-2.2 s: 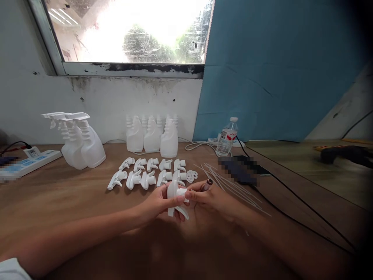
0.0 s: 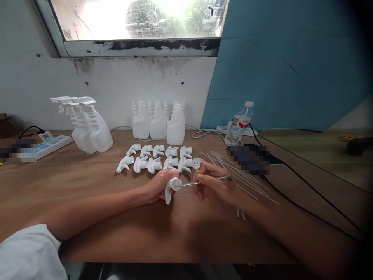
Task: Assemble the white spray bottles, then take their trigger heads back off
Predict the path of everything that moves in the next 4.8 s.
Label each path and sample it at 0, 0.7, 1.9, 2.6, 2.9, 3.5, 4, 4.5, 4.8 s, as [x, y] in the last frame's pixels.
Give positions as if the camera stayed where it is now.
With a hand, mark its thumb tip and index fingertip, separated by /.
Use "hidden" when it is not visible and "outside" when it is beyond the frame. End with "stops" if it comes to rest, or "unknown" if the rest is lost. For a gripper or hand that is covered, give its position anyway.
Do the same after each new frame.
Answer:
white trigger head: [173, 187] [172, 182] [120, 143] [123, 148] stops
white trigger head: [85, 101] [85, 101] [85, 101] [85, 101] [82, 101] [131, 59] [225, 70] [280, 29] [297, 20]
white plastic bottle: [101, 135] [101, 135] [101, 135] [101, 135] [95, 131] [125, 116] [181, 132] [179, 133] [187, 130]
small screwdriver: [209, 180] [207, 206] [219, 164] [220, 165] [222, 162] [212, 121] [237, 95] [265, 86] [268, 80]
left hand: [179, 171]/[174, 179] [177, 164]/[174, 178] [126, 142]/[123, 138] [102, 112]/[98, 108] [84, 103]/[76, 97] [121, 63]/[118, 45] [192, 115]/[187, 82] [178, 115]/[182, 123] [181, 109]/[186, 119]
right hand: [196, 175]/[203, 181] [192, 197]/[180, 193] [206, 157]/[199, 161] [205, 158]/[200, 163] [210, 153]/[202, 159] [187, 125]/[188, 118] [207, 93]/[217, 101] [246, 82]/[233, 78] [261, 61]/[228, 69]

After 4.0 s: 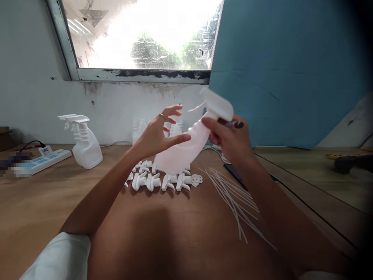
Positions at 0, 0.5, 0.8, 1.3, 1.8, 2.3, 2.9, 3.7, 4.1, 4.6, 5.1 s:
white trigger head: [216, 105] [251, 86] [261, 81] [343, 132] [354, 55] [299, 69] [259, 87] [199, 130] [184, 190] [170, 194] [170, 197]
white plastic bottle: [181, 152] [180, 153] [187, 151] [144, 151] [159, 140] [158, 141] [158, 141] stops
small screwdriver: [227, 123] [248, 119] [249, 115] [268, 108] [315, 90] [296, 103] [283, 109] [232, 128] [217, 167] [230, 157] [206, 196]
thin white dip tube: hidden hidden hidden [242, 145] [264, 137] [256, 142] [250, 147] [230, 172] [239, 200] hidden hidden
left hand: [190, 138]/[185, 110] [178, 137]/[181, 142] [180, 132]/[185, 138] [155, 137]/[154, 148] [158, 139]/[155, 136] [155, 142]/[153, 139] [155, 141]/[152, 138] [160, 124]/[161, 130] [184, 186]/[185, 178] [172, 181]/[177, 187] [175, 183]/[173, 190]
right hand: [203, 120]/[211, 125] [232, 117]/[223, 110] [241, 103]/[219, 103] [334, 130]/[322, 100] outside/[323, 59] [302, 72]/[274, 83] [280, 81]/[270, 103] [211, 122]/[219, 137] [198, 169]/[197, 178] [222, 150]/[220, 153] [191, 190]/[195, 198]

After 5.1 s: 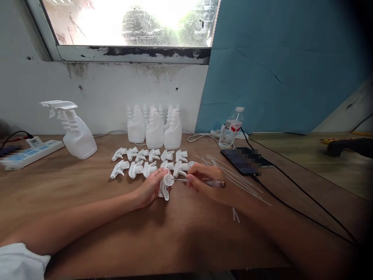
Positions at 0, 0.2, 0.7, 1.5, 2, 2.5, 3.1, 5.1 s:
white trigger head: [166, 185] [168, 188] [167, 190] [165, 191] [163, 189] [164, 188] [162, 184] [98, 157]
small screwdriver: [203, 182] [202, 191] [199, 180] [200, 199] [198, 193] [197, 208] [187, 206] [211, 165]
left hand: [171, 171]/[169, 177] [172, 171]/[170, 178] [173, 173]/[170, 181] [173, 174]/[171, 183] [172, 172]/[169, 181] [170, 171]/[169, 182] [168, 168]/[167, 176] [104, 155]/[103, 150]
right hand: [187, 177]/[191, 184] [188, 186]/[190, 192] [185, 172]/[190, 183] [187, 195]/[183, 204] [185, 183]/[180, 198] [182, 201]/[179, 205] [174, 198]/[168, 195] [194, 159]/[198, 177]

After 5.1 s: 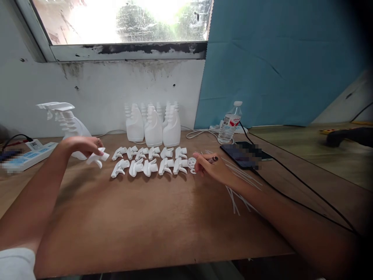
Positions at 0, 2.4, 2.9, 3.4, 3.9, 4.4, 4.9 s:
white trigger head: [97, 157] [99, 169] stops
white trigger head: [59, 107] [45, 109] [55, 102] [69, 92] [197, 172] [203, 189] [207, 149]
white plastic bottle: [76, 132] [76, 148] [74, 144] [71, 139] [149, 140] [156, 146] [140, 160]
small screwdriver: [210, 160] [208, 162] [206, 163] [204, 161] [211, 155] [209, 160] [217, 149]
left hand: [104, 155]/[103, 150] [77, 150]/[75, 142] unknown
right hand: [193, 154]/[197, 172] [192, 157]/[197, 174] [192, 158]/[196, 175] [193, 155]/[190, 163] [202, 147]/[186, 167] [190, 166]/[191, 169] [202, 155]/[196, 157]

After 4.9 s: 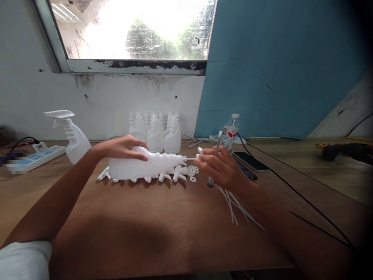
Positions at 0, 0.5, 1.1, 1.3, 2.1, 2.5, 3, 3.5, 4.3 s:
white trigger head: [205, 157] [227, 148] [223, 150] [220, 150] [173, 186] [169, 197] [168, 187] [168, 184] [169, 190]
white plastic bottle: [143, 165] [135, 131] [135, 137] stops
small screwdriver: [215, 158] [244, 142] [237, 146] [235, 146] [199, 181] [202, 198] [233, 151] [222, 160] [203, 195]
thin white dip tube: [191, 159] [192, 131] [188, 133] [185, 133] [223, 149] [245, 181] [240, 131] hidden hidden
left hand: [145, 157]/[148, 154] [130, 132]/[130, 127] [131, 137]/[131, 136] [132, 137]/[131, 136] [178, 197]/[183, 193] [177, 193]/[177, 203] [167, 183]/[171, 190] [166, 176]/[173, 182] [175, 189]/[175, 188]
right hand: [201, 163]/[195, 165] [219, 147]/[222, 140] [216, 150]/[216, 142] [214, 152]/[213, 144] [183, 182]/[185, 185] [184, 196]/[183, 199] [218, 151]/[229, 162] [215, 150]/[208, 159] [190, 192]/[204, 199]

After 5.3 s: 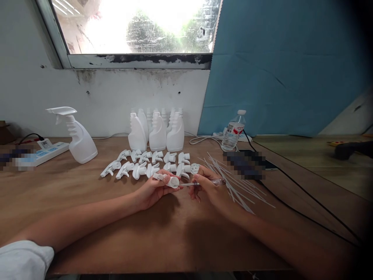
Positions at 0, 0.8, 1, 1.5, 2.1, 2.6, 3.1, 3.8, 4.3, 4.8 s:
white trigger head: [169, 181] [168, 179] [168, 180] [169, 181] [167, 189] [108, 148] [111, 156] stops
white trigger head: [64, 113] [64, 113] [64, 113] [64, 113] [64, 113] [64, 113] [64, 113] [78, 104] [196, 180] [201, 173]
white plastic bottle: [82, 145] [82, 145] [82, 145] [82, 145] [82, 145] [82, 145] [82, 145] [78, 133] [149, 155] [155, 171]
small screwdriver: [203, 184] [201, 190] [201, 197] [198, 201] [210, 169] [208, 167] [209, 169] [211, 167] [209, 170] [211, 164]
left hand: [170, 176]/[171, 178] [169, 175]/[168, 176] [168, 175]/[169, 176] [168, 173]/[172, 177] [174, 192]/[176, 183] [113, 150]/[112, 145] [109, 161]/[109, 148] [88, 142]/[75, 140] [127, 159]/[136, 156] [138, 176]/[145, 162]
right hand: [193, 174]/[199, 184] [190, 180]/[192, 191] [190, 190]/[189, 197] [187, 195]/[177, 190] [201, 166]/[195, 166] [200, 165]/[195, 166] [199, 166]/[195, 167] [201, 162]/[200, 170] [199, 166]/[186, 168] [197, 178]/[194, 174]

